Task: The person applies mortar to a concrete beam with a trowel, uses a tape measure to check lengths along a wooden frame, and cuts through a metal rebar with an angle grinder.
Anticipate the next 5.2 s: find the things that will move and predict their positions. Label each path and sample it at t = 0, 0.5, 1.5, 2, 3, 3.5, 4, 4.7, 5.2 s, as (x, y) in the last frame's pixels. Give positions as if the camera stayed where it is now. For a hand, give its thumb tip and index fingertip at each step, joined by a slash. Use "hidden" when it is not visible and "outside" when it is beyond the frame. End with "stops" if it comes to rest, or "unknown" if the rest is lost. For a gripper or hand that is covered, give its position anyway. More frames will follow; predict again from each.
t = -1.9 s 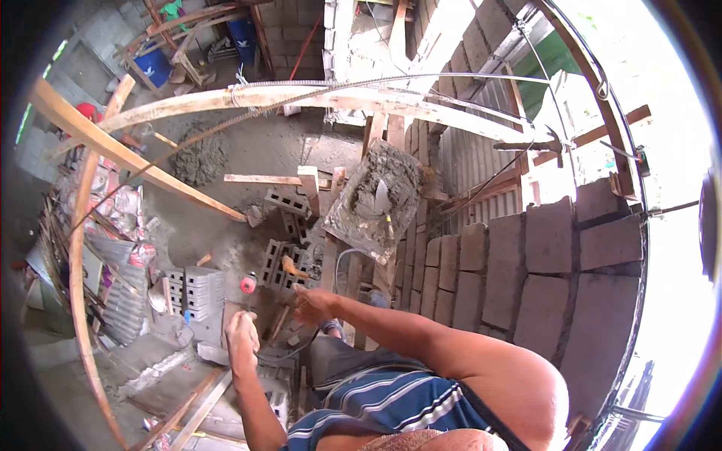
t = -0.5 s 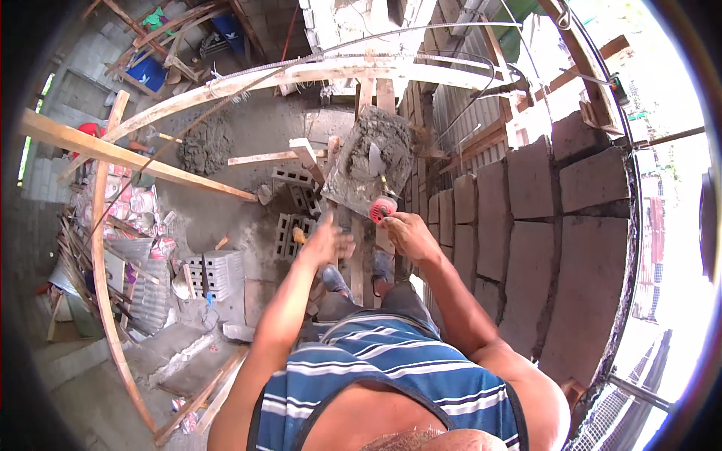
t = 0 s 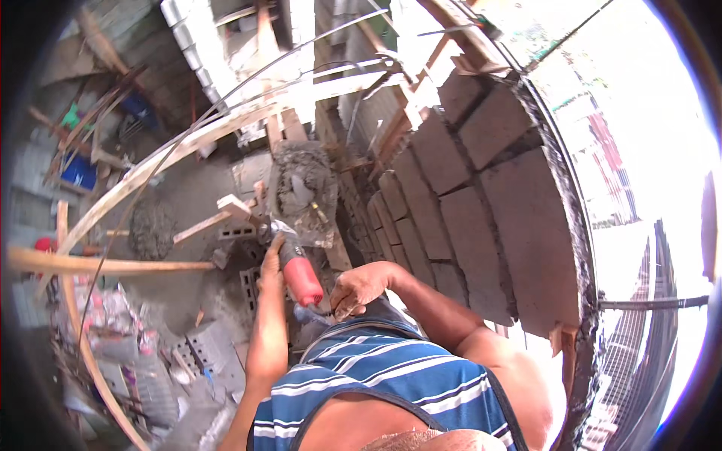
red and grey angle grinder: (293, 262) (302, 228) (283, 192) (234, 190) (200, 189) (214, 142) (216, 136) (222, 135) (226, 133)
long steel rebar: (220, 104) (220, 104) (220, 104) (220, 104) (220, 104) (137, 159) (163, 151) (169, 148) (169, 154)
left hand: (282, 230)/(291, 233) (309, 215)/(299, 192) (274, 186)/(270, 171) (219, 198)/(227, 175) (175, 186)/(202, 174) (168, 162)/(159, 159) (173, 161)/(172, 162) (174, 168)/(176, 163) (173, 167)/(174, 163)
right hand: (340, 314)/(343, 312) (318, 250)/(300, 235) (283, 218)/(285, 204) (231, 221)/(235, 198) (195, 217)/(205, 207) (215, 168)/(232, 142) (217, 161)/(234, 146) (223, 154)/(241, 147) (227, 152)/(243, 146)

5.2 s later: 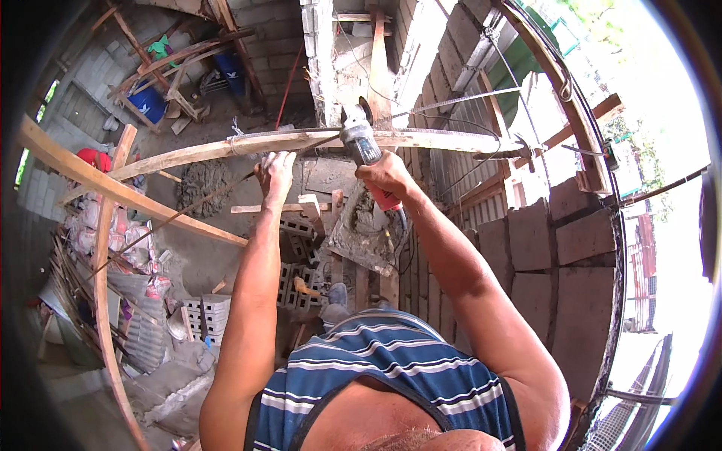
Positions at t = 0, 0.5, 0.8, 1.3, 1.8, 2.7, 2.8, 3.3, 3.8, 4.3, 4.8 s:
red and grey angle grinder: (364, 151) (363, 164) (357, 186) (353, 197) (346, 212) (336, 259) (337, 263) (363, 264) (373, 262) stops
long steel rebar: (307, 148) (307, 147) (304, 142) (328, 141) stops
left hand: (289, 155)/(290, 152) (293, 152)/(289, 150) (283, 146)/(276, 141) (327, 202)/(350, 192) (330, 225)/(348, 200) (335, 262)/(350, 262) (337, 266)/(351, 265) (353, 298)/(340, 290) (348, 327)/(334, 310) (346, 328)/(332, 315) (345, 329)/(334, 317)
right hand: (362, 171)/(374, 169) (364, 187)/(377, 178) (357, 215)/(368, 195) (352, 237)/(356, 209) (352, 253)/(348, 222) (353, 290)/(360, 275) (352, 296)/(359, 290) (370, 291)/(377, 284) (379, 284)/(384, 277) (382, 278)/(385, 270) (388, 279)/(392, 270)

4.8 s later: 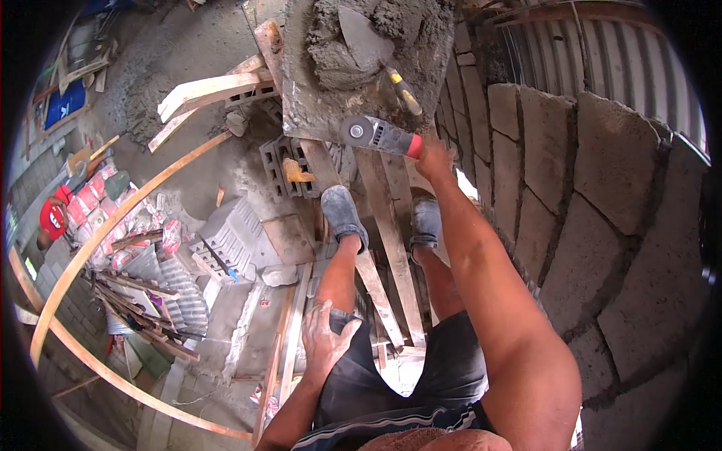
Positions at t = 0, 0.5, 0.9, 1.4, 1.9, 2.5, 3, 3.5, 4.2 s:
red and grey angle grinder: (382, 136) (383, 137) (382, 138) (395, 152) stops
left hand: (353, 321)/(328, 301) (356, 320)/(331, 303) (355, 320)/(331, 304) (362, 310)/(337, 294) (347, 312)/(334, 293) (281, 344)/(259, 317) unknown
right hand: (421, 158)/(424, 138) (420, 158)/(426, 138) (413, 160)/(423, 136) (416, 185)/(441, 156) (575, 437)/(616, 373) unknown

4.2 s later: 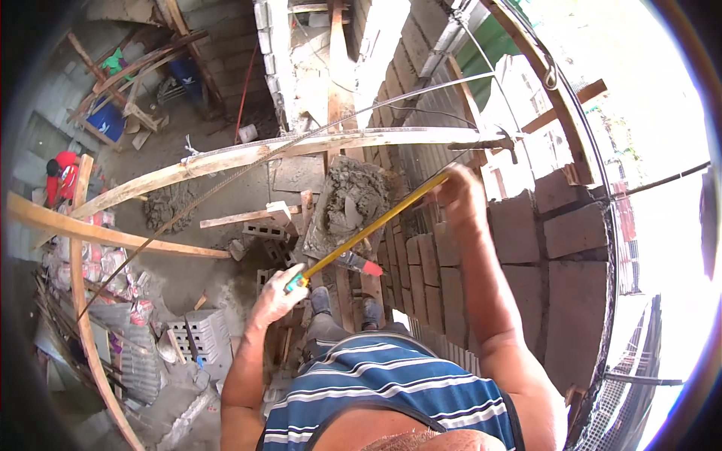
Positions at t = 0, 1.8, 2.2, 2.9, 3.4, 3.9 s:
green and yellow tape measure: (294, 282) (239, 192) (246, 192) (260, 232) (291, 229) (282, 231)
long steel rebar: (282, 148) (260, 163) (264, 160) (262, 165) (268, 162) (270, 163)
left hand: (305, 290)/(301, 265) (250, 195)/(250, 178) (254, 198)/(247, 174) (221, 191)/(220, 196) stops
right hand: (445, 167)/(443, 170) (326, 144)/(321, 158) (264, 177)/(251, 182) (274, 202)/(267, 205) (303, 202)/(297, 208) (299, 202)/(287, 205)

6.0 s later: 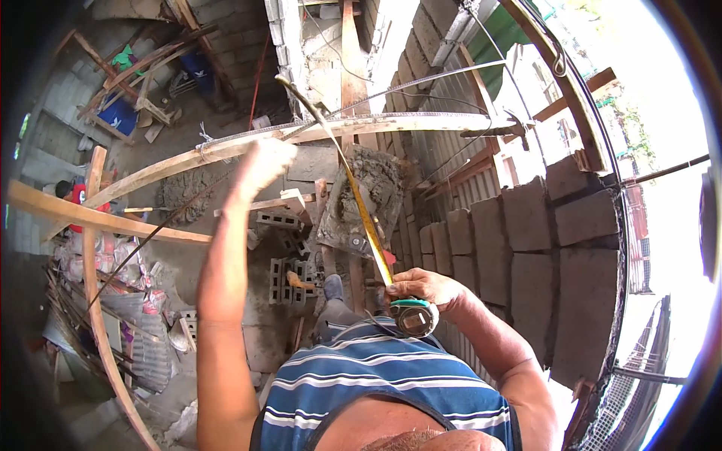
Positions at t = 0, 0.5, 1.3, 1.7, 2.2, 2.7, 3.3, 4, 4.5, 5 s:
green and yellow tape measure: (414, 317) (438, 322) (406, 263) (383, 238) (352, 228) (343, 217) (297, 159) (290, 156) (301, 159) (300, 165)
long steel rebar: (291, 134) (291, 134) (297, 130) (281, 136) (272, 144) (274, 145) (271, 149) (267, 150) (271, 152) (272, 153)
left hand: (291, 149)/(292, 150) (359, 122)/(360, 131) (268, 125)/(263, 120) (218, 162)/(212, 158) (221, 172)/(214, 166) (221, 178)/(215, 171) (228, 171)/(225, 165) (312, 117)/(310, 119) (329, 122)/(324, 124) (327, 120)/(320, 122)
right hand: (390, 283)/(387, 299) (413, 294)/(411, 308) (411, 226)/(402, 232) (394, 201)/(385, 206) (368, 193)/(358, 198) (360, 184)/(350, 188) (312, 137)/(305, 139) (309, 133)/(299, 134) (309, 136)/(300, 137) (309, 141)/(301, 142)

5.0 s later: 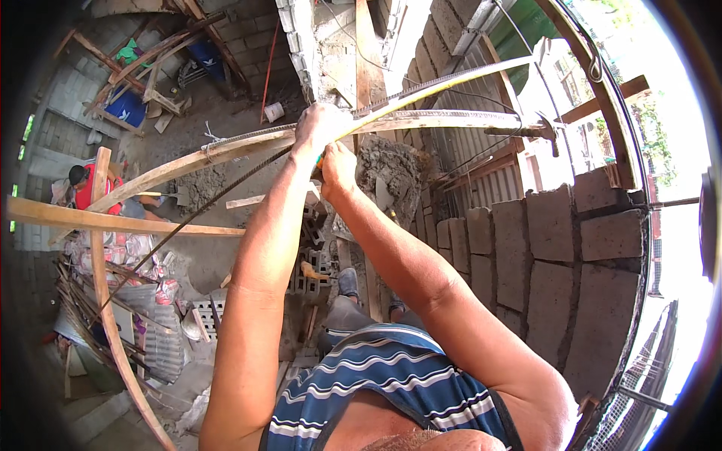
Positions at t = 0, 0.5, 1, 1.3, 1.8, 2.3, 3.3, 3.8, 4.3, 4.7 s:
green and yellow tape measure: (318, 166) (328, 177) (425, 268) (439, 296) (544, 323) (546, 354) (640, 351) stops
long steel rebar: (288, 150) (288, 149) (322, 125) (328, 118) (346, 114) (344, 112) (353, 108) (340, 115) (319, 121) (316, 128)
right hand: (328, 140)/(319, 140) (347, 149)/(340, 153) (425, 249)/(424, 252) (437, 283)/(441, 286) (534, 310)/(537, 307) (536, 338)/(539, 339) (631, 359)/(642, 332) (632, 345)/(650, 325) (630, 339)/(651, 327) (633, 339)/(648, 329)

